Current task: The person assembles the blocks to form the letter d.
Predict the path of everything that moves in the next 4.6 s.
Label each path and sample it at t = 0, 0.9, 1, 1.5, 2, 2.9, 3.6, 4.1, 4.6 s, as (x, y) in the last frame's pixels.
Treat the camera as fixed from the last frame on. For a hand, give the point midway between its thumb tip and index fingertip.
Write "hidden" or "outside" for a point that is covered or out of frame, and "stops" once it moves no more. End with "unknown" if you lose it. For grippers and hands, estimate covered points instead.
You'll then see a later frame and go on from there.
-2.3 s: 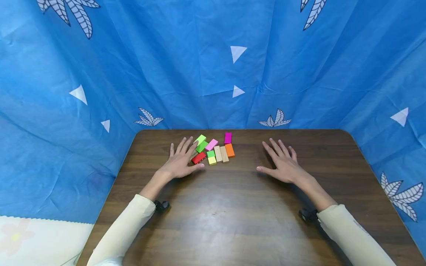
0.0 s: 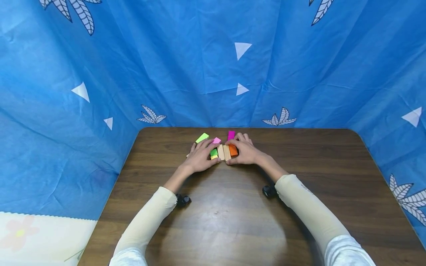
plain wooden block: (227, 152) (239, 150) (240, 150) (249, 151) (253, 154) (253, 161) (252, 171) (251, 178) (251, 184)
right hand: (225, 155) (237, 152) (239, 152) (248, 153) (253, 155) (253, 162) (252, 172) (251, 179) (250, 186)

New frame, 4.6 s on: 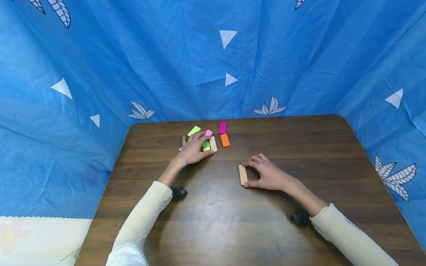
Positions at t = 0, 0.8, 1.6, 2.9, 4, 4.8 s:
plain wooden block: (213, 144) (213, 144) (213, 144) (214, 142) (231, 140) (241, 146)
left hand: (212, 144) (212, 144) (213, 145) (214, 142) (231, 141) (241, 147)
right hand: (242, 176) (243, 179) (245, 184) stops

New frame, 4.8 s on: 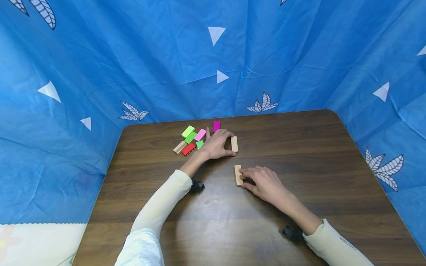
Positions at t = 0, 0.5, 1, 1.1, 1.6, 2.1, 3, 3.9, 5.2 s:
plain wooden block: (234, 144) (234, 143) (235, 146) (235, 147) (235, 149) (236, 152) stops
left hand: (235, 145) (234, 139) (235, 142) (234, 143) (234, 146) (236, 149) (236, 153) (236, 154) (234, 149)
right hand: (241, 184) (242, 184) (241, 184) (241, 184) (241, 184) (241, 184) (241, 184) (238, 169) (237, 169)

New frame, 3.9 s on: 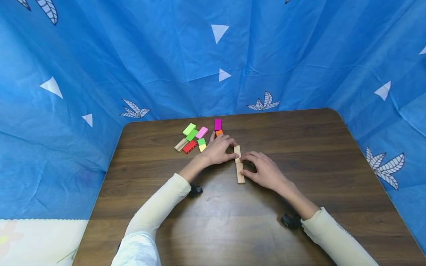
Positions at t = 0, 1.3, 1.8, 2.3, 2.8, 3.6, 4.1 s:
orange block: (219, 133) (219, 133) (219, 133) (219, 133) (221, 136) (229, 134) (234, 135)
left hand: (237, 152) (235, 147) (211, 137) (218, 136) (220, 136) (227, 133) (233, 135)

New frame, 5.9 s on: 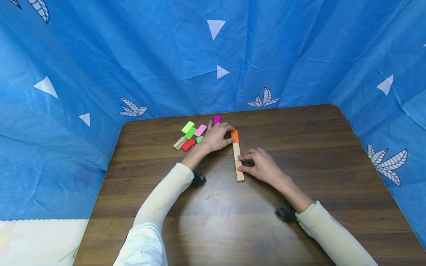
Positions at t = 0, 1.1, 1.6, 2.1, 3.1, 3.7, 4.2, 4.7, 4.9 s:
magenta block: (217, 120) (217, 120) (218, 121) (217, 121) (231, 120) (233, 121) stops
left hand: (235, 135) (225, 124) (218, 121) (217, 121) (231, 120) stops

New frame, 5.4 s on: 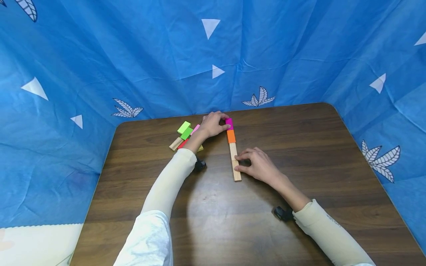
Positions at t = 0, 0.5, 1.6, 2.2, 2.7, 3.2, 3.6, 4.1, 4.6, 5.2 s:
green and yellow block: (201, 149) (201, 149) (198, 143) (207, 131) stops
light pink block: (196, 129) (196, 129) (196, 129) (196, 129) (196, 130) (196, 130) (195, 128) (199, 134) (203, 147) (203, 146)
left hand: (230, 121) (229, 121) (199, 144) (208, 131) (198, 129) (198, 130) (197, 128) (200, 135) (204, 147) (203, 146)

